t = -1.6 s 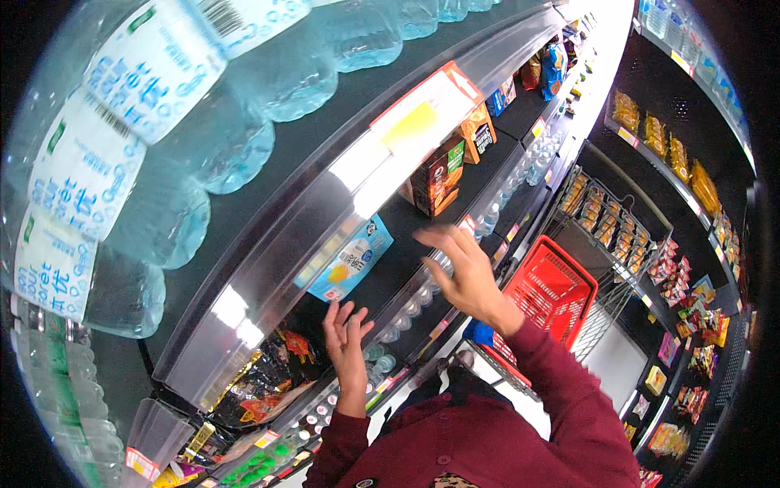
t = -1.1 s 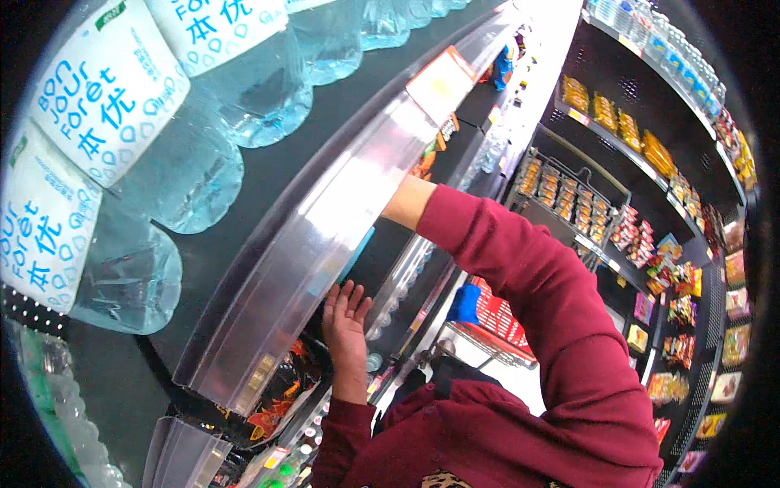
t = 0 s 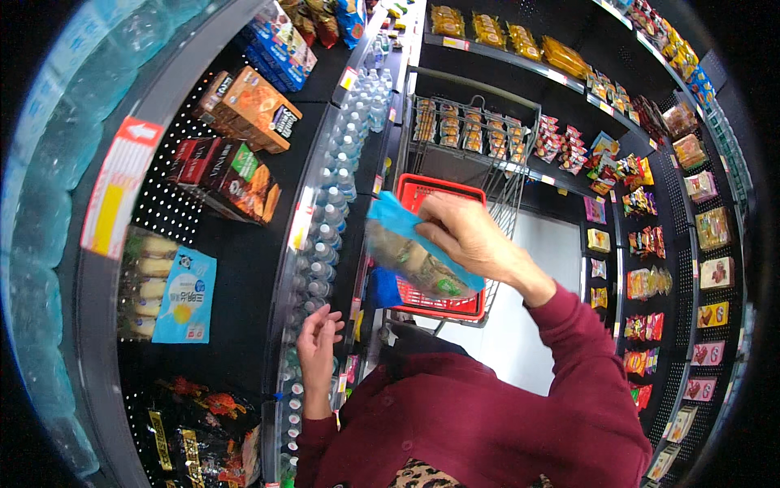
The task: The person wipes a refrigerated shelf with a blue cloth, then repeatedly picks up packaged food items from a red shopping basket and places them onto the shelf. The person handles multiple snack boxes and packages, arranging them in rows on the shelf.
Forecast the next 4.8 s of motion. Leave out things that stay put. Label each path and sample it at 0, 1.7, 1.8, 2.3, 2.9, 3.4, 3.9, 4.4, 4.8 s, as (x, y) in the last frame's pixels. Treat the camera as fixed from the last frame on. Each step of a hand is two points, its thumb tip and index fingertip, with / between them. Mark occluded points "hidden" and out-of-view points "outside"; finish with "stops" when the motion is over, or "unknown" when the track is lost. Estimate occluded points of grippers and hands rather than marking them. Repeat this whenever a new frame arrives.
blue and clear sandwich cake bag: (417, 253) (463, 276) stops
blue and clear sandwich cake bags (bunch): (168, 290) (168, 290) (168, 290) (168, 290) (168, 290) (186, 316) (197, 334) (435, 254) (436, 275)
left hand: (329, 320)/(328, 306) (332, 351)/(334, 342) (331, 349)/(333, 341) (271, 341)/(262, 329) (235, 335)/(229, 324) (229, 327)/(226, 315) (240, 335)/(245, 312) (289, 310)/(284, 295) (279, 322)/(275, 309)
right hand: (425, 232)/(429, 224) (388, 285)/(391, 281) (393, 288)/(395, 283) (330, 264)/(319, 251) (144, 272)/(132, 267) (151, 269)/(135, 268) (223, 318)/(205, 303) (442, 232)/(445, 222) (446, 260)/(449, 254)

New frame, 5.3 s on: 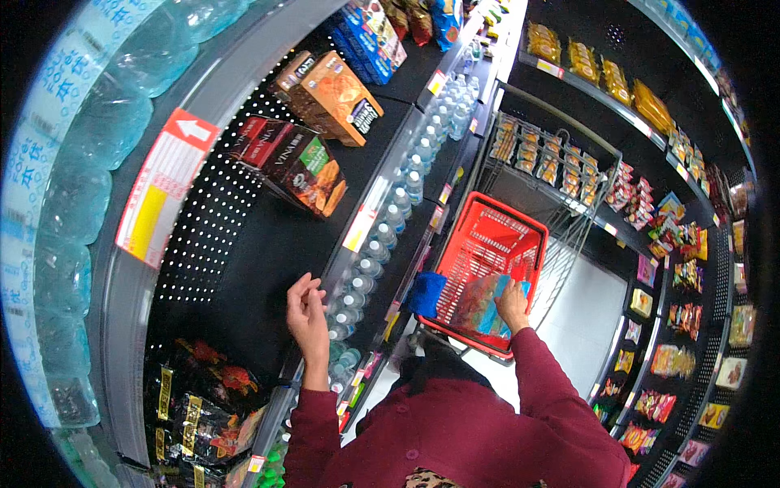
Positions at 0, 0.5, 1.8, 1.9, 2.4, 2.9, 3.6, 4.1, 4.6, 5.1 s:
dark brown and green biscuit box: (307, 172) (307, 172) (513, 250) (514, 258) (517, 263) (512, 252) (516, 254) stops
red biscuit box: (264, 145) (264, 145) (264, 145) (264, 145) (264, 145) (264, 145) (278, 164) (390, 143) (505, 237) (503, 250)
left hand: (314, 290)/(310, 275) (310, 241)/(292, 225) (298, 251)/(287, 231) (297, 253)/(285, 233) (290, 257)/(281, 236) (296, 257)/(285, 235) (310, 250)/(295, 229) (306, 247)/(295, 227) (296, 254)/(285, 233) (293, 257)/(283, 235)
right hand: (497, 297)/(509, 280) (318, 200)/(282, 152) (518, 246)/(533, 241) (519, 254)/(534, 252) (510, 261)/(530, 254) (508, 246)/(519, 228) (285, 176)/(254, 151) (412, 164)/(417, 118) (511, 235)/(523, 216) (505, 257)/(513, 250)

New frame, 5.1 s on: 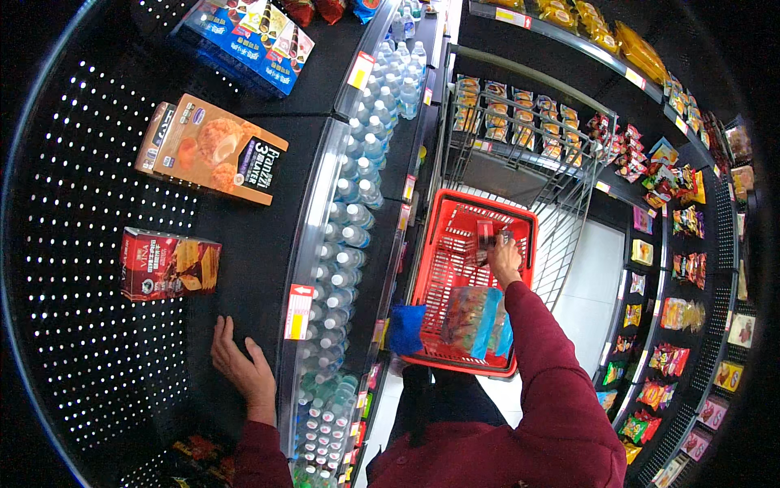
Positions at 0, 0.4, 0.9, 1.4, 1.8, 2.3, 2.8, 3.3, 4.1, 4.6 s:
red biscuit box: (486, 240) (486, 243) (484, 252) (480, 267) (474, 290) stops
red biscuit box: (171, 265) (171, 265) (172, 276) (193, 270) (448, 237) (474, 237) (466, 238) (459, 255) stops
orange Franzzi cookie box: (221, 149) (221, 149) (221, 149) (221, 149) (221, 149) (221, 149) (221, 149) (216, 149) (262, 155) (465, 257)
left hand: (245, 339)/(228, 318) (252, 337)/(232, 317) (259, 329)/(236, 312) (256, 329)/(236, 312) (252, 333)/(232, 314) (247, 339)/(229, 317) (250, 341)/(230, 320) (257, 335)/(235, 316) (255, 329)/(235, 311) (252, 330)/(232, 311)
right hand: (491, 249)/(499, 239) (479, 232)/(486, 213) (181, 294)/(121, 278) (203, 270)/(156, 253) (466, 224)/(478, 167) (467, 238)/(477, 215) (464, 240)/(474, 219) (247, 159)/(192, 122) (281, 136)/(228, 109) (487, 264)/(486, 228)

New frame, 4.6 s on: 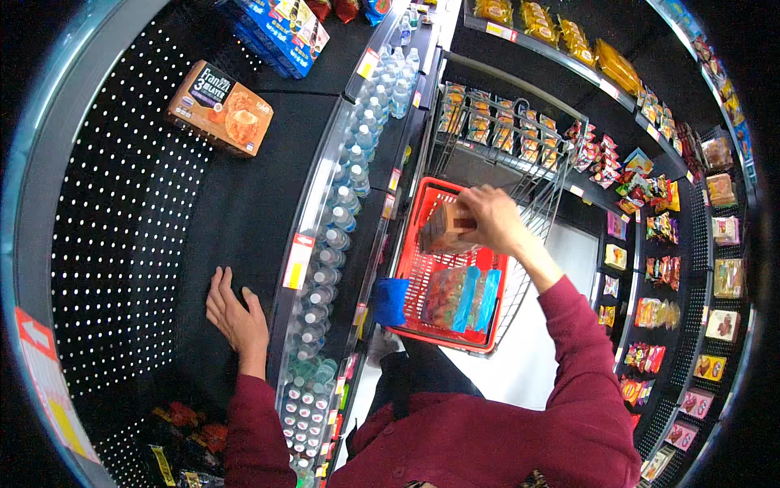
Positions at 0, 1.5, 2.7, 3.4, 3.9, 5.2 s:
orange Franzzi cookie box: (446, 229) (435, 244) stops
orange Franzzi cookie box: (221, 109) (211, 120) (417, 221) (421, 278) (432, 269) (432, 269)
blue cloth: (390, 301) (390, 301) (390, 301) (390, 301) (388, 302) (278, 212)
right hand: (465, 237)/(464, 203) (208, 136)/(179, 105) (437, 228)/(434, 192) (422, 281)/(408, 274) (393, 299)/(399, 291) (300, 243)/(272, 226)

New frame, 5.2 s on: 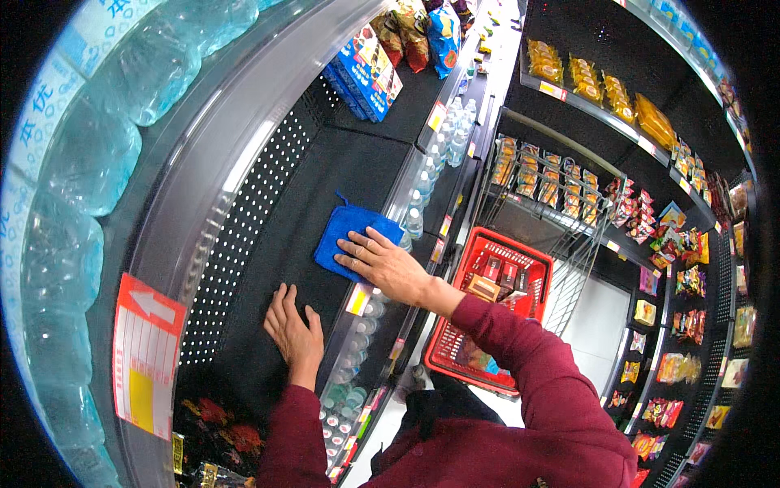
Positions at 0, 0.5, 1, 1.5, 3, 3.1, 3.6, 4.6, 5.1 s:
blue cloth: (357, 243) (384, 166) (351, 239) (270, 410) (325, 217) (327, 206) (365, 150) (305, 92) (268, 111)
left hand: (308, 309)/(292, 289) (308, 310)/(292, 290) (313, 302)/(297, 284) (350, 423)/(335, 410) (276, 369)/(265, 358) (275, 370)/(264, 359) (275, 373)/(258, 359) (270, 374)/(255, 357) (270, 377)/(252, 359)
right hand: (363, 273)/(340, 254) (403, 184)/(372, 174) (381, 247)/(354, 235) (330, 390)/(302, 378) (285, 246)/(274, 227) (287, 234)/(278, 216) (328, 176)/(334, 154) (243, 93)/(254, 73) (240, 135)/(244, 108)

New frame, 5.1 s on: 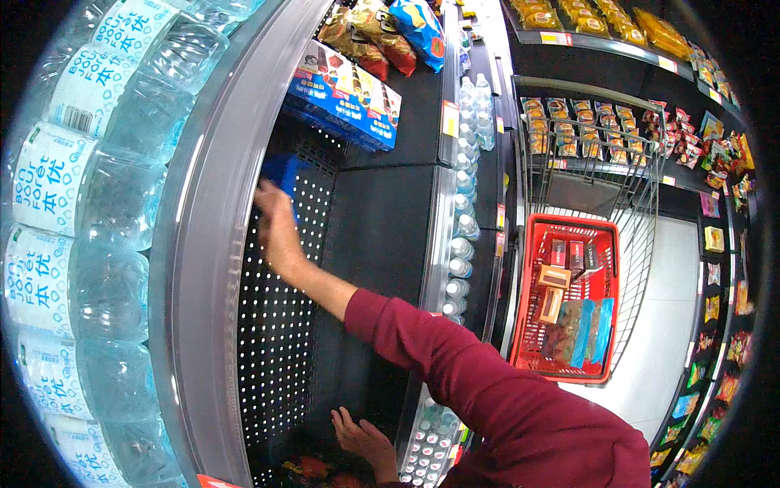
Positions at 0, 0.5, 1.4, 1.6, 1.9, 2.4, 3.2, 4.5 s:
blue cloth: (279, 178) (312, 241) hidden hidden hidden hidden hidden (371, 185)
left hand: (362, 420)/(342, 407) (365, 414)/(345, 402) (370, 406)/(348, 395) (368, 413)/(345, 403) (371, 407)/(347, 399) (387, 400)/(355, 392) (380, 403)/(353, 394) (369, 412)/(346, 401)
right hand: (262, 210)/(255, 182) (302, 237)/(310, 217) (220, 313)/(208, 308) (252, 341)/(249, 329) (274, 360)/(279, 348) (295, 384)/(294, 373) (348, 405)/(345, 400) (361, 211)/(361, 183)

